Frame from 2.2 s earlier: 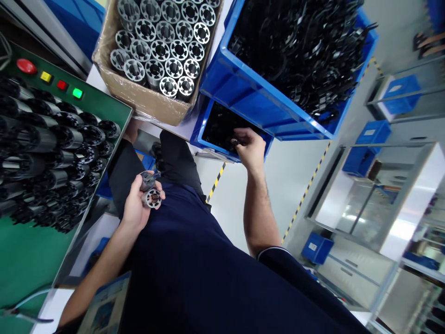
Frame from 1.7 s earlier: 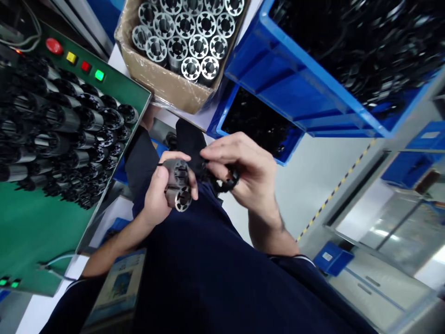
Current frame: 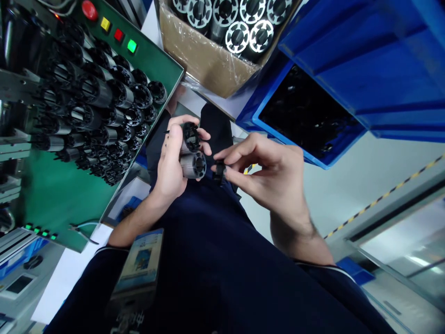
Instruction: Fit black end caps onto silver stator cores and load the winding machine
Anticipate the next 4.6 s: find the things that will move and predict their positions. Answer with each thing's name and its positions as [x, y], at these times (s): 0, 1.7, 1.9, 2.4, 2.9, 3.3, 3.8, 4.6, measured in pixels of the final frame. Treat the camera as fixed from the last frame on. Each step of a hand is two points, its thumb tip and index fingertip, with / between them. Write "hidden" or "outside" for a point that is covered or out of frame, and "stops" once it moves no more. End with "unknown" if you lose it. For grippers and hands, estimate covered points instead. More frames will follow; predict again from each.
pair of silver stator cores: [192, 152] [140, 170] [86, 174] [94, 161] [96, 159] hidden hidden hidden
left hand: [174, 119]/[193, 124] [154, 185]/[146, 157] [104, 169]/[81, 163] [110, 152]/[92, 145] [113, 155]/[90, 145] [96, 168]/[70, 171] [60, 129]/outside outside
right hand: [211, 167]/[219, 166] [208, 159]/[186, 119] [210, 157]/[204, 143] [182, 188]/[174, 176] [187, 182]/[177, 171] [199, 181]/[190, 171] [337, 70]/[331, 45] outside

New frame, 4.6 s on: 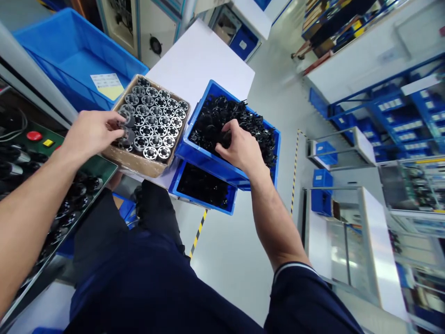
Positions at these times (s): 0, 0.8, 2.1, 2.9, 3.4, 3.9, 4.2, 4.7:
pair of silver stator cores: [125, 128] [108, 251] [127, 248] [122, 246] [102, 264] [101, 265] [103, 266] [97, 266]
black pronged end cap: hidden hidden [236, 130] [164, 206] [113, 257] [114, 263] [115, 265] [108, 255]
black pronged end cap: hidden hidden [241, 133] [177, 208] [128, 259] [126, 268] [128, 269] [122, 258]
left hand: [125, 133]/[123, 125] [109, 233]/[123, 239] [131, 235]/[138, 238] [104, 231]/[131, 224] [92, 257]/[121, 227] [99, 273]/[122, 236] [99, 274]/[125, 239] [102, 263]/[116, 238]
right hand: [218, 145]/[219, 132] [222, 146]/[222, 142] [228, 135]/[230, 121] [160, 216]/[163, 188] [118, 276]/[106, 260] [114, 290]/[104, 272] [115, 290]/[105, 272] [115, 279]/[103, 257]

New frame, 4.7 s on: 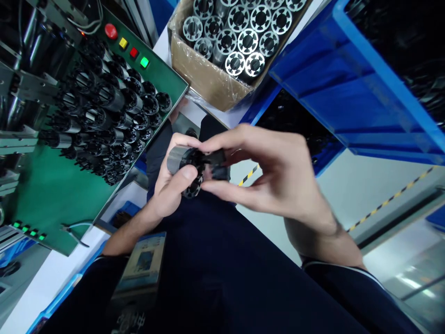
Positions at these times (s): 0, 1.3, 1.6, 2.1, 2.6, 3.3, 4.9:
pair of silver stator cores: [184, 169] [195, 175] [198, 187] [185, 155] [169, 155] [176, 162] hidden
black pronged end cap: [194, 161] [206, 168] [207, 177] [185, 139] [170, 140] [183, 149] hidden
black pronged end cap: [218, 167] hidden hidden [213, 165] [203, 175] [201, 176] hidden
left hand: [192, 165]/[199, 149] [190, 144]/[215, 150] [200, 160]/[217, 169] [164, 116]/[188, 129] [109, 120]/[171, 125] [113, 139]/[188, 131] unknown
right hand: [204, 186]/[201, 156] [210, 169]/[203, 162] [205, 172]/[199, 169] [222, 168]/[222, 158] [195, 200]/[214, 185] [193, 191]/[200, 161] [224, 155]/[222, 152]

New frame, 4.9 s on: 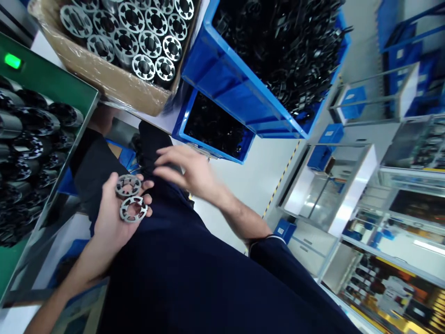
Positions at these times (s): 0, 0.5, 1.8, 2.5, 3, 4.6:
pair of silver stator cores: hidden [131, 196] [121, 205] [109, 203] [99, 192] [12, 249]
black plastic end cap: hidden hidden [129, 193] [118, 187] [92, 177] hidden
black plastic end cap: hidden hidden [149, 218] [161, 212] [134, 198] hidden
right hand: [157, 170]/[157, 166] [215, 131]/[209, 126] [133, 214]/[114, 191] [143, 196]/[120, 187] [138, 213]/[122, 199] [126, 186]/[115, 177]

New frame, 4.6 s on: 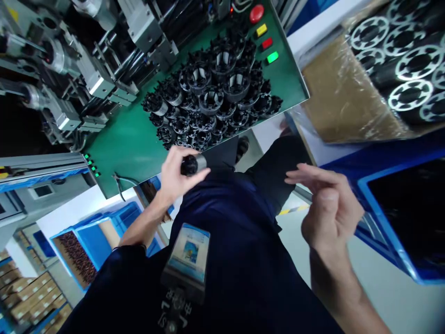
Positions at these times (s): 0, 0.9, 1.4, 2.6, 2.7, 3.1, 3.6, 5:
pair of silver stator cores: [195, 164] [180, 142] hidden hidden hidden hidden hidden hidden
pair of silver stator cores: hidden hidden hidden outside [407, 159] [283, 198] [375, 216] [351, 200]
black pronged end cap: hidden hidden hidden hidden hidden hidden outside [371, 185]
left hand: [211, 169]/[197, 154] [201, 150]/[183, 137] unknown
right hand: [314, 190]/[292, 171] [239, 202]/[232, 192] [240, 203]/[237, 190] unknown

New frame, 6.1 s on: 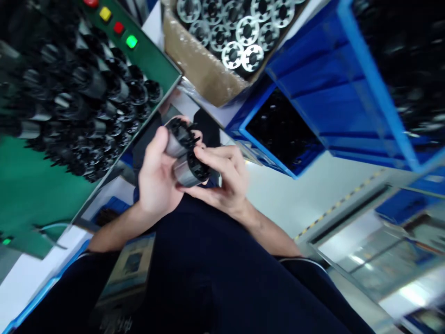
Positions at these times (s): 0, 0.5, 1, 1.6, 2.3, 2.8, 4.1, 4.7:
pair of silver stator cores: [181, 156] [170, 177] [184, 176] [186, 171] [196, 175] [196, 179] [198, 174] [202, 185]
black pronged end cap: [184, 135] hidden hidden hidden [183, 156] [184, 157] hidden hidden
black plastic end cap: hidden hidden hidden [284, 141] [210, 167] [209, 170] [201, 159] [209, 168]
black plastic end cap: hidden hidden hidden [295, 138] [228, 174] [225, 177] [228, 151] [221, 139]
right hand: [179, 191]/[191, 158] [176, 206]/[182, 181] [256, 135]/[262, 131] [275, 139]/[287, 123] [207, 189]/[217, 159] [202, 194]/[215, 162] [204, 179]/[201, 169] [209, 174]/[205, 174]

